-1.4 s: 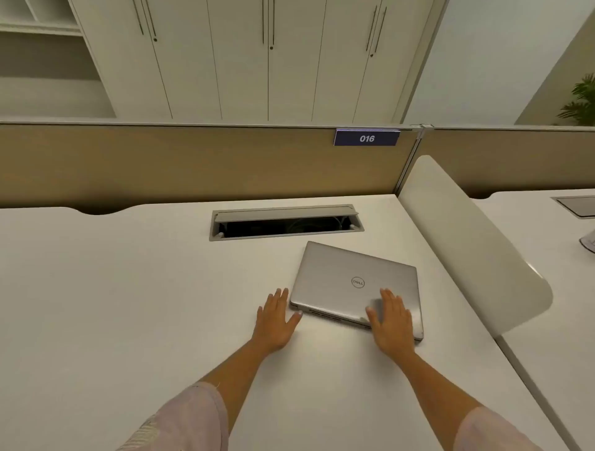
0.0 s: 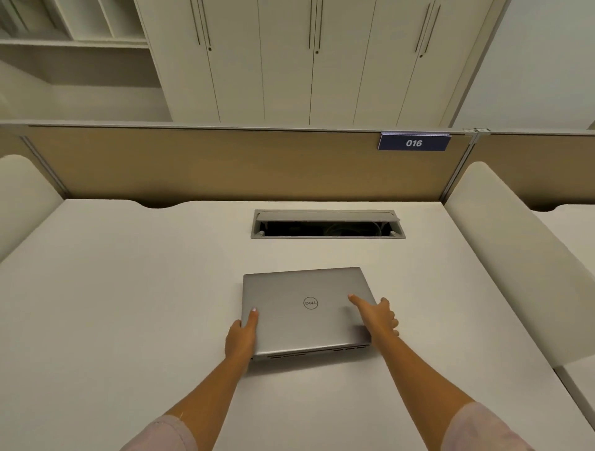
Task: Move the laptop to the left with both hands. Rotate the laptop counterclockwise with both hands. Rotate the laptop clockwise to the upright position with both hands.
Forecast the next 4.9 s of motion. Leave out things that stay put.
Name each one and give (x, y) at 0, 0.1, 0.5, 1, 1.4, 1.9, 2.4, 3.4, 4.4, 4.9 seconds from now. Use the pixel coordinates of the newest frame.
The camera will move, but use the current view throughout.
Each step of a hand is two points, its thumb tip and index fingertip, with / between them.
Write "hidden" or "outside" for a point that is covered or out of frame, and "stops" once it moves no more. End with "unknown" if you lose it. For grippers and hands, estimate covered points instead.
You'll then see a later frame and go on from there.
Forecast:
silver Dell laptop: (310, 306) (293, 309) (267, 317) (277, 331) (287, 335) (286, 337) (286, 338) (283, 346) (258, 356) (258, 355)
left hand: (254, 307)/(240, 320) (237, 313)/(223, 327) (207, 331)/(207, 347) (230, 361)/(221, 397) (248, 377)/(238, 412) (246, 379)/(226, 413) (238, 334)/(225, 320) (240, 345)/(219, 345) (227, 379)/(209, 397) (217, 343)/(203, 353)
right hand: (349, 295)/(382, 301) (334, 294)/(365, 297) (300, 306)/(332, 295) (310, 324)/(338, 298) (321, 325)/(334, 306) (318, 340)/(335, 318) (318, 362)/(346, 341) (309, 368)/(318, 377) (296, 331)/(308, 341) (298, 379)/(313, 353)

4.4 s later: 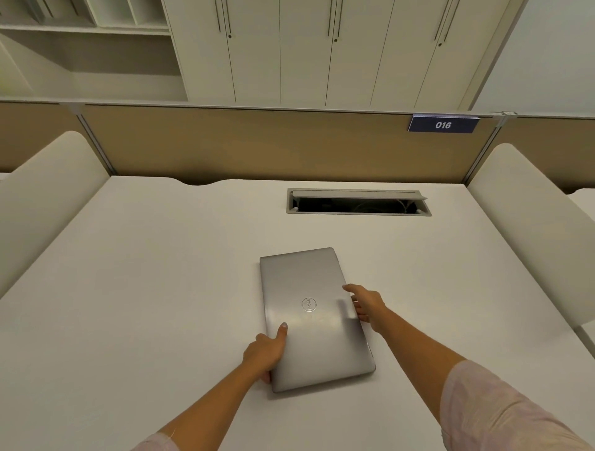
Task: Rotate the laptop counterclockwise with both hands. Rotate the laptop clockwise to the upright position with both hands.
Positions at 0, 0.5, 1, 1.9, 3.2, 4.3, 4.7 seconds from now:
silver Dell laptop: (310, 309) (309, 308) (309, 309) (321, 289) (315, 284) (310, 277) (310, 277)
left hand: (284, 326)/(265, 344) (273, 297)/(257, 308) (289, 271)/(273, 256) (288, 269)/(263, 260) (280, 280)/(244, 278) (277, 309)/(259, 285) (272, 308)/(271, 290)
right hand: (342, 288)/(351, 300) (347, 328)/(356, 310) (351, 385)/(345, 317) (387, 329)/(385, 296) (332, 348)/(322, 322) (372, 316)/(337, 296) (368, 314)/(337, 298)

